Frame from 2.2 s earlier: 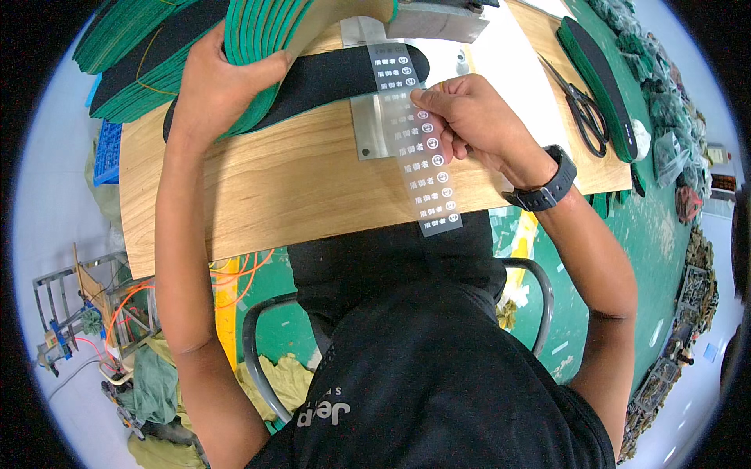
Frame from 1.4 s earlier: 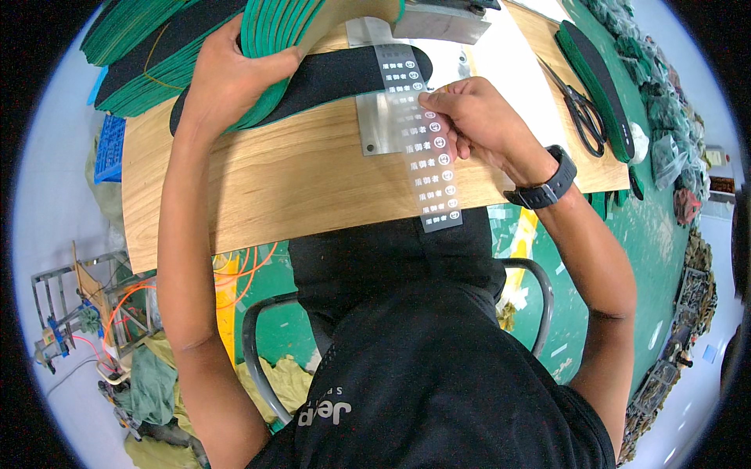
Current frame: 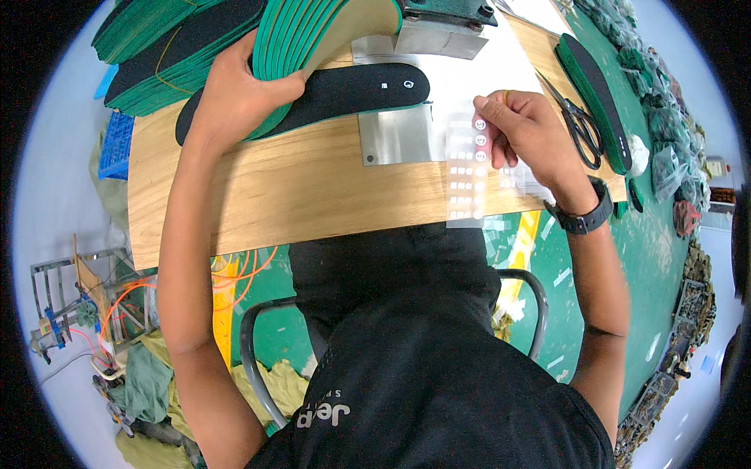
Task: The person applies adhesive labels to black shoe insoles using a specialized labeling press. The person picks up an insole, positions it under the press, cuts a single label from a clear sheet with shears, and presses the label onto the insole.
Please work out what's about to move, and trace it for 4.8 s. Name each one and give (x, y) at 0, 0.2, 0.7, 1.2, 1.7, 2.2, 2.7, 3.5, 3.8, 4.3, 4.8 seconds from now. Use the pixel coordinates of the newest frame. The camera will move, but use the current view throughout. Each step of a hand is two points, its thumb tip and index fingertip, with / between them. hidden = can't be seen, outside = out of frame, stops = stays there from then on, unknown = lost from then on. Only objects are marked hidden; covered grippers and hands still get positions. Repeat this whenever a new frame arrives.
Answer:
clear strip of white labels: (467, 158) (451, 153) (411, 145) (403, 153) (409, 152) (410, 153) (411, 153) (413, 149) stops
right hand: (477, 98)/(480, 127) (472, 98)/(460, 116) (422, 126)/(420, 148) (420, 119)/(420, 147) (423, 126)/(427, 154) (424, 125)/(428, 153) (420, 126)/(427, 154) (423, 116)/(429, 146) (425, 114)/(429, 145) (424, 115)/(426, 145) (424, 120)/(430, 148)

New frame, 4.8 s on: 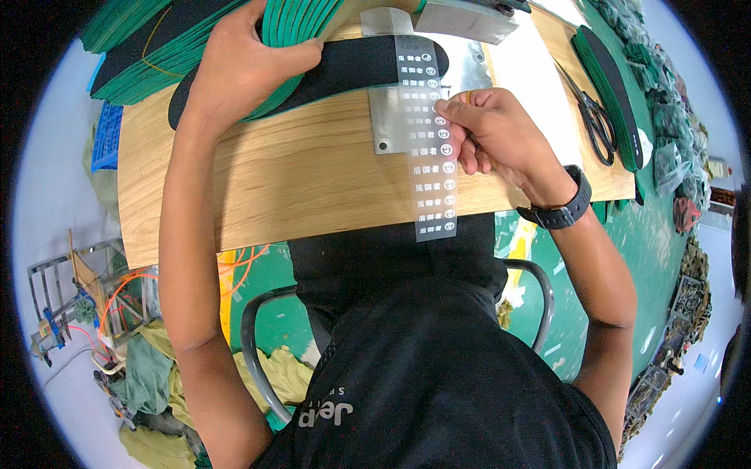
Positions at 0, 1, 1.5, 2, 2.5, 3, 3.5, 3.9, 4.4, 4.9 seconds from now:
stack of black and green insoles: (312, 49) (305, 52) (287, 97) (237, 104) (248, 112) (202, 288) (218, 124) (204, 148) (184, 171) (214, 462)
second stack of black and green insoles: (609, 94) (609, 94) (609, 94) (606, 94) (662, 106) (267, 311) (273, 180) (251, 188) (239, 197) (273, 441)
clear strip of white labels: (428, 136) (431, 140) (477, 148) (524, 160) stops
yellow rubber band: hidden hidden hidden hidden hidden hidden (309, 69) (249, 90) (200, 101) (211, 351)
left hand: (307, 47)/(290, 26) (313, 67)/(298, 27) (266, 128)/(257, 54) (229, 152)/(202, 66) (182, 203)/(162, 133) (208, 288)/(177, 286) (177, 332)/(86, 222) (218, 247)/(108, 176) (211, 272)/(114, 207) (160, 315)/(171, 275)
right hand: (441, 107)/(448, 137) (464, 99)/(471, 131) (629, 66)/(631, 71) (609, 85)/(607, 93) (669, 108)/(659, 92) (296, 466)/(195, 311) (291, 201)/(232, 69) (277, 211)/(195, 105) (246, 226)/(138, 124) (337, 465)/(193, 412)

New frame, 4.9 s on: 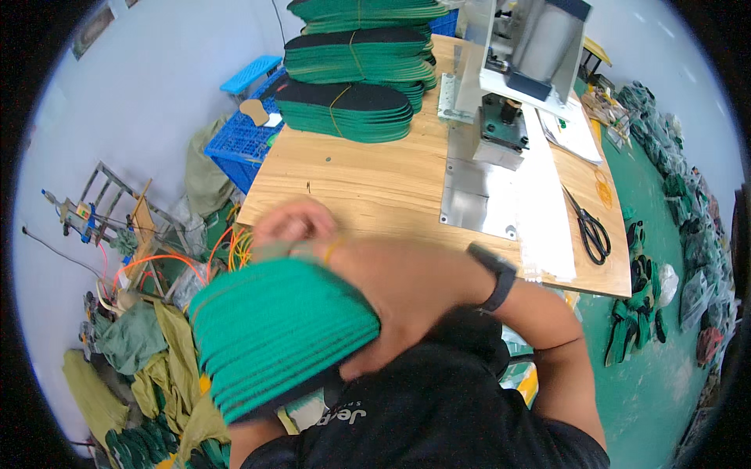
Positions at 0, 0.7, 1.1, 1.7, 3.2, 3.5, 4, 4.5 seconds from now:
stack of black and green insoles: (270, 311) (359, 341) (398, 276) (421, 241) (645, 345) (715, 261) hidden hidden
second stack of black and green insoles: (296, 361) (367, 392) (390, 324) (403, 284) (645, 371) (713, 252) hidden hidden
yellow rubber band: (330, 251) (408, 275) (412, 271) (419, 264) (620, 372) hidden hidden hidden
left hand: (294, 229)/(313, 218) (389, 247)/(388, 253) (329, 212)/(333, 216) (391, 285)/(384, 283) (425, 313)/(424, 315) (376, 240)/(373, 228) (386, 219)/(380, 209) (386, 219)/(379, 208)
right hand: (360, 362)/(297, 266) (437, 399)/(379, 300) (432, 344)/(438, 253) (420, 297)/(434, 254) (639, 384)/(644, 364) unknown

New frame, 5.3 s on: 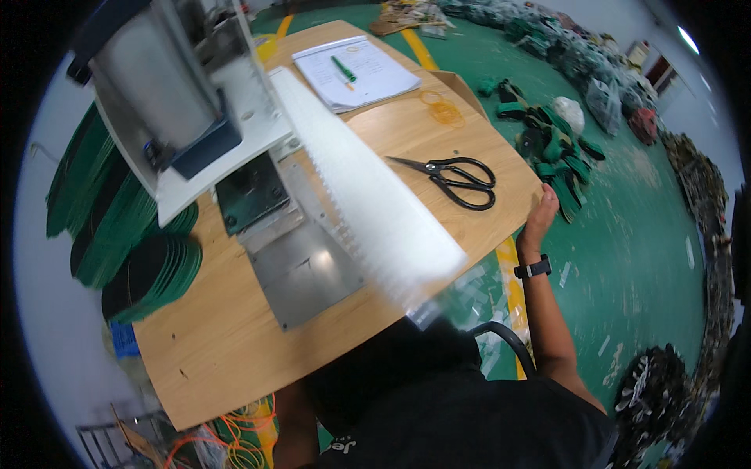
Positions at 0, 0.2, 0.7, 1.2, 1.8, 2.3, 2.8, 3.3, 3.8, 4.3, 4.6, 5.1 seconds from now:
third stack of black and green insoles: (150, 277) (150, 277) (150, 277) (155, 277) (202, 356) (207, 359) (211, 351) (236, 412) (229, 381) (222, 340) (218, 364) (251, 348)
fourth stack of black and green insoles: (152, 314) (152, 314) (152, 314) (173, 291) (187, 379) (191, 384) (193, 379) (164, 392) (33, 250) hidden hidden hidden
left hand: (267, 317)/(254, 310) (271, 320)/(258, 313) (276, 399)/(281, 391) (127, 323)/(113, 311) (199, 398)/(166, 369) (197, 387)/(155, 359) (200, 375)/(153, 350) (171, 405)/(149, 385) unknown
right hand: (548, 194)/(543, 185) (545, 189)/(542, 181) (549, 192)/(553, 180) (295, 370)/(261, 337) (201, 386)/(197, 323) (220, 405)/(204, 340) (229, 393)/(219, 349) (283, 435)/(267, 407) (292, 426)/(261, 379) (269, 349)/(237, 314) (241, 377)/(228, 335) (312, 339)/(280, 304)

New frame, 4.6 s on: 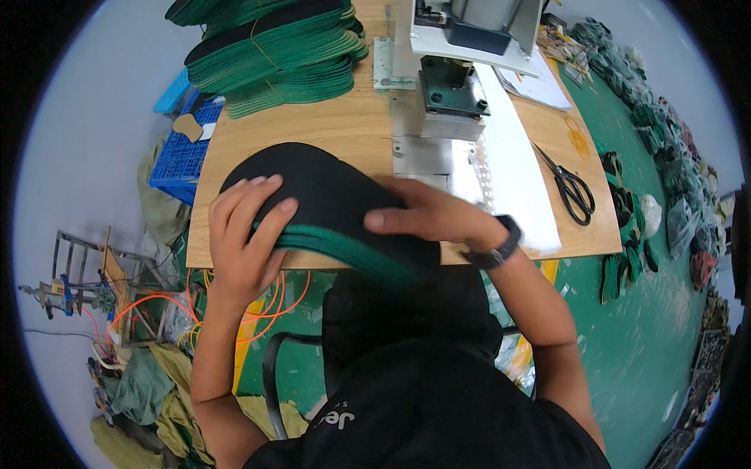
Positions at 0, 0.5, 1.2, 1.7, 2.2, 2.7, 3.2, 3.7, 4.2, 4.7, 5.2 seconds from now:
clear strip of white labels: (485, 193) (485, 193) (485, 193) (485, 193) (485, 193) (485, 193) (485, 193) (485, 193) (494, 204) (499, 206) (478, 224)
third stack of black and green insoles: (329, 211) (357, 220) (366, 224) (380, 221) (384, 220) (380, 177) (383, 161) stops
left hand: (286, 241)/(295, 200) (297, 247)/(292, 181) (316, 254)/(287, 189) (258, 192)/(282, 175) (316, 261)/(273, 176) (318, 212)/(281, 139) (322, 190)/(297, 118) (296, 179)/(266, 129) (437, 214)/(441, 206) (471, 185)/(463, 209) (455, 230)/(457, 226)
right hand: (366, 229)/(356, 191) (422, 241)/(420, 194) (427, 235)/(434, 178) (455, 203)/(459, 181) (463, 253)/(478, 192) (446, 188)/(459, 150) (442, 169)/(459, 141) (473, 183)/(482, 155) (480, 180)/(483, 177) (493, 220)/(494, 218) (571, 202)/(578, 185)

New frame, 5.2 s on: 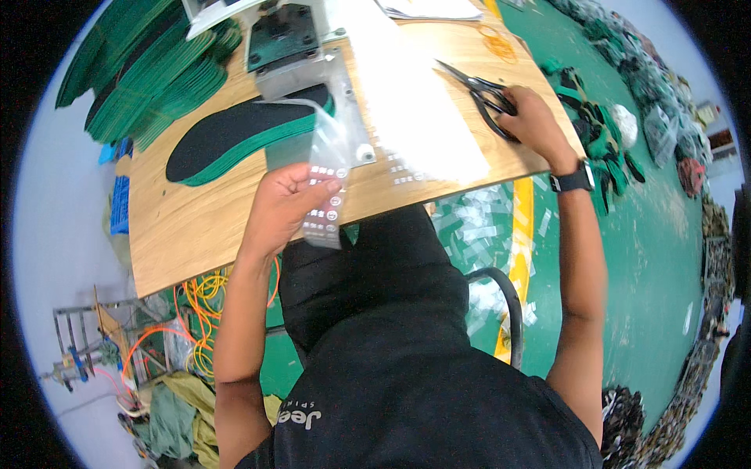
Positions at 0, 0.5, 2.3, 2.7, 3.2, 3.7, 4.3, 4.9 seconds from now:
clear strip of white labels: (329, 170) (299, 170) (273, 271) (270, 234) (291, 159) (288, 150) stops
black shears: (487, 98) (437, 235) (503, 89) stops
left hand: (332, 184)/(338, 178) (296, 188)/(309, 193) (267, 267)/(284, 268) (256, 225)/(285, 209) (253, 133)/(237, 90) (268, 139)/(254, 98) (267, 142)/(253, 101) (258, 142)/(250, 97)
right hand: (502, 114)/(507, 93) (449, 296)/(424, 212) (452, 274)/(432, 220) (301, 263)/(300, 241) (317, 145)/(314, 160) (317, 118)/(310, 134) (318, 119)/(311, 135) (313, 114)/(309, 134)

